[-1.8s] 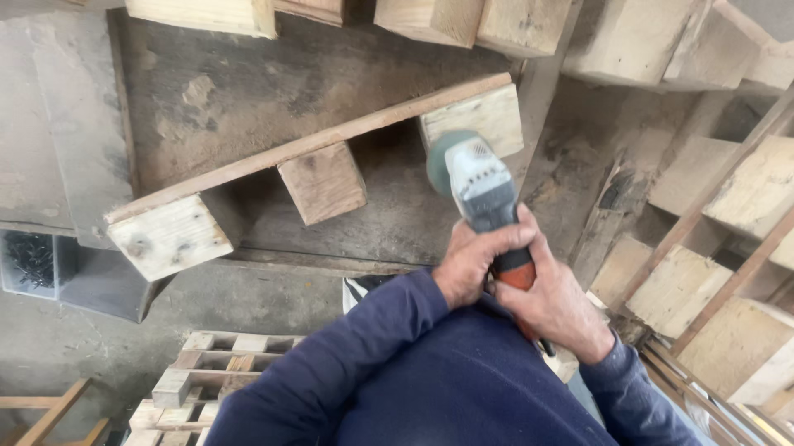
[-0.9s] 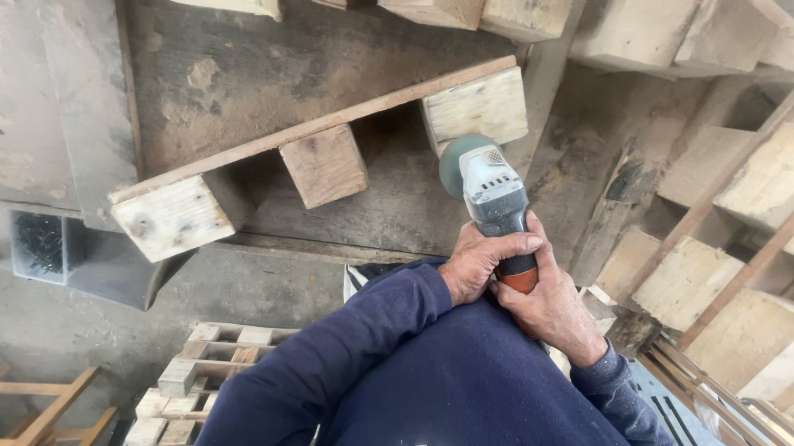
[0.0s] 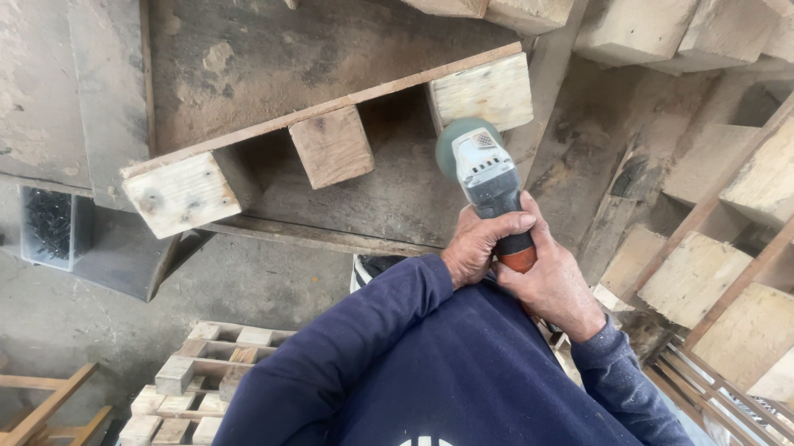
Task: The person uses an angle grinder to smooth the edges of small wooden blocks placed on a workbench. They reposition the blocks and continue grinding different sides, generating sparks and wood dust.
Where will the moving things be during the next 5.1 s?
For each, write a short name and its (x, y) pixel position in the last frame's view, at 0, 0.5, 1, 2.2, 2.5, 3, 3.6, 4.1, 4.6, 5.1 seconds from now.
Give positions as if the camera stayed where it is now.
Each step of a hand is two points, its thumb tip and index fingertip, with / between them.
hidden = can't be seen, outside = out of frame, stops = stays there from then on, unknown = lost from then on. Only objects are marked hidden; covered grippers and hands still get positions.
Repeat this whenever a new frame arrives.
orange and grey angle grinder: (498, 202) (493, 189) (487, 214) (478, 204) (492, 234) (495, 191) (455, 194) (421, 207) (478, 202) (446, 164)
left hand: (525, 216)/(524, 203) (524, 202)/(524, 191) (517, 229)/(514, 216) (508, 216)/(506, 206) (521, 248)/(517, 234) (520, 208)/(516, 195) (479, 215)/(477, 200) (446, 224)/(443, 210) (496, 226)/(495, 218) (468, 185)/(465, 174)
right hand: (497, 266)/(532, 191) (500, 255)/(530, 176) (490, 279)/(524, 204) (484, 270)/(514, 191) (485, 297)/(525, 224) (472, 251)/(528, 187) (435, 257)/(488, 196) (410, 274)/(456, 203) (440, 259)/(508, 212) (420, 234)/(478, 179)

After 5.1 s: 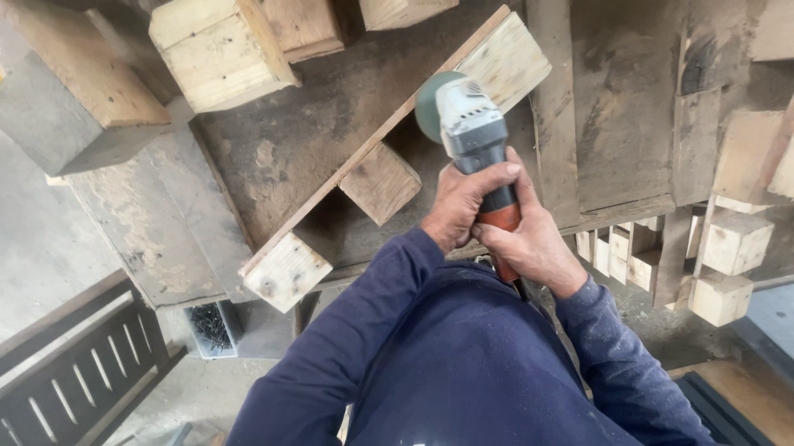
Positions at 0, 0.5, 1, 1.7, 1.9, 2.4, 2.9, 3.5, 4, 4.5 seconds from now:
orange and grey angle grinder: (481, 156) (492, 169) (519, 117) (476, 203) (523, 177) (543, 157) (513, 189) (511, 204) (558, 168) (601, 110)
left hand: (510, 167)/(505, 155) (520, 186)/(518, 175) (548, 125)/(544, 117) (509, 216)/(504, 203) (554, 194)/(549, 181) (576, 168)/(569, 160) (545, 203)/(537, 188) (542, 217)/(541, 204) (592, 180)/(585, 165) (638, 116)/(630, 106)
right hand: (485, 229)/(520, 153) (494, 243)/(531, 164) (512, 193)/(557, 109) (485, 274)/(508, 190) (516, 249)/(561, 172) (535, 226)/(579, 148) (520, 261)/(548, 179) (526, 272)/(543, 194) (565, 234)/(592, 152) (612, 181)/(640, 89)

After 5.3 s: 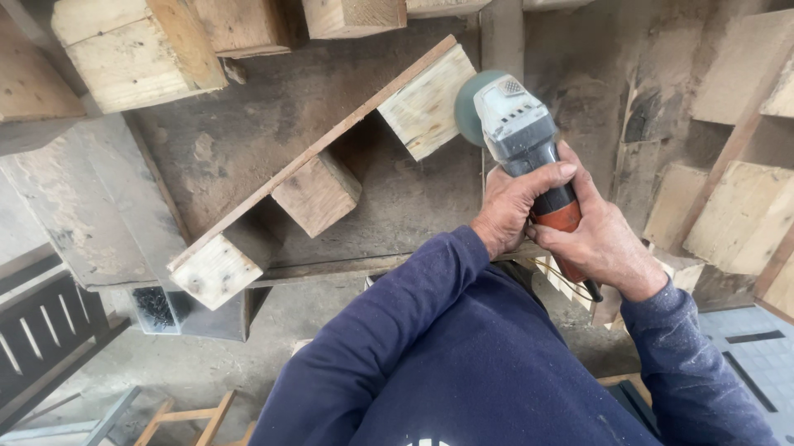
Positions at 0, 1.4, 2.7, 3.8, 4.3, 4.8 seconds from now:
orange and grey angle grinder: (530, 157) (439, 185) (444, 251) (538, 342) (563, 354) (532, 376)
wooden plank with three attached blocks: (310, 187) (310, 187) (310, 187) (298, 225) (366, 226) (432, 205)
left hand: (564, 168)/(560, 158) (467, 193)/(467, 178) (453, 302)/(462, 233) (318, 259)/(318, 189) (335, 241)/(405, 237) (392, 199)/(434, 242)
right hand: (535, 229)/(571, 144) (462, 254)/(473, 162) (420, 282)/(461, 240) (505, 362)/(527, 320) (535, 369)/(546, 333) (507, 388)/(518, 363)

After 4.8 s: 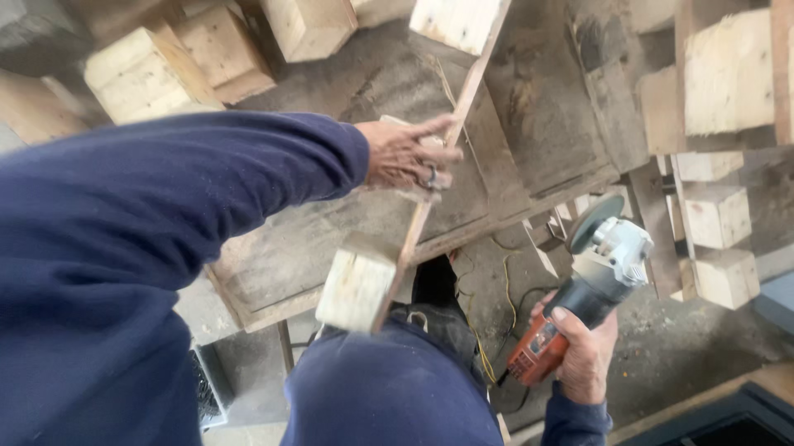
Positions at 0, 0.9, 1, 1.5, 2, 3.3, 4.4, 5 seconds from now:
orange and grey angle grinder: (586, 291) (506, 277) (489, 279) (394, 321) (354, 331) (371, 293) (403, 261) (447, 220)
wooden plank with three attached blocks: (424, 159) (407, 164) (390, 153) (378, 148) stops
left hand: (387, 164)/(439, 195) (367, 303)/(330, 245) (334, 291)/(296, 228) (317, 342)/(324, 344) (370, 338)/(389, 314) (388, 294)/(408, 276) (429, 263)/(442, 251) (476, 222)/(486, 215)
right hand: (563, 310)/(568, 289) (482, 309)/(499, 259) (464, 314)/(484, 262) (380, 359)/(399, 301) (362, 365)/(366, 306) (375, 325)/(376, 277) (406, 294)/(415, 252) (443, 255)/(450, 211)

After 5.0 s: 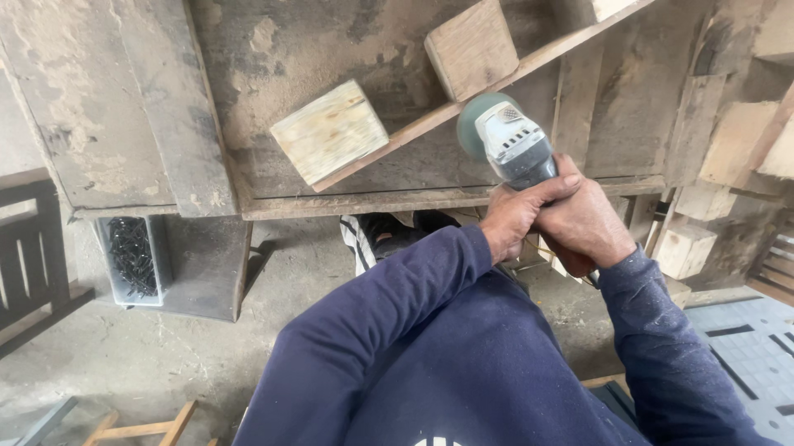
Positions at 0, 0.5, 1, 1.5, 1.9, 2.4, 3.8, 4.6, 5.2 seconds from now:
orange and grey angle grinder: (531, 170) (592, 178) (606, 229) (672, 243) (676, 275) (609, 334) (512, 341) (500, 335) (496, 334)
wooden plank with three attached blocks: (478, 59) (478, 59) (481, 59) (501, 122) (529, 117) (491, 118) (513, 164) stops
left hand: (570, 181)/(561, 179) (522, 170)/(506, 166) (510, 63)/(471, 7) (520, 150)/(517, 60) (522, 163)/(561, 82) (457, 137)/(541, 105) (579, 218)/(544, 206) stops
right hand: (524, 204)/(539, 161) (566, 203)/(589, 166) (585, 246)/(597, 220) (651, 260)/(657, 232) (656, 289)/(652, 260) (594, 342)/(590, 312) (509, 355)/(504, 324) (496, 346)/(491, 320) (491, 346)/(487, 319)

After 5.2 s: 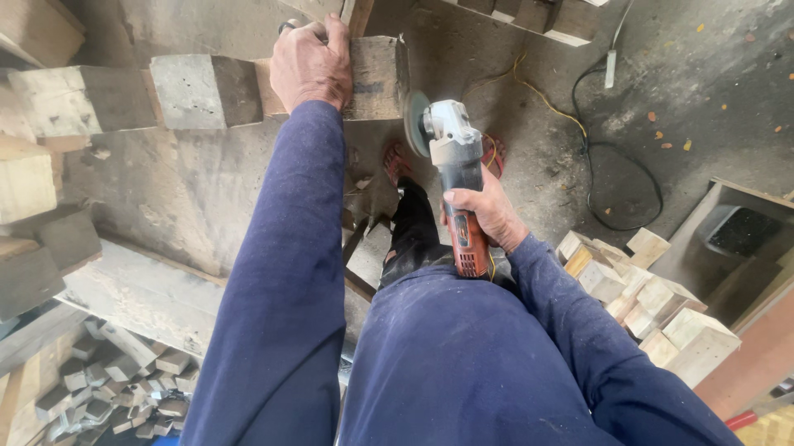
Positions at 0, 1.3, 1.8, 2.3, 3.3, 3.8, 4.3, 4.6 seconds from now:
orange and grey angle grinder: (460, 176) (461, 152) (462, 136) (463, 130) (463, 158) (462, 143) (459, 125) (461, 121)
right hand: (450, 195)/(449, 172) (456, 166)/(451, 151) (454, 147)/(453, 138) (455, 141)/(453, 132) (455, 175)/(452, 156) (455, 162)/(450, 142) (452, 141)/(448, 124) (454, 140)/(452, 127)

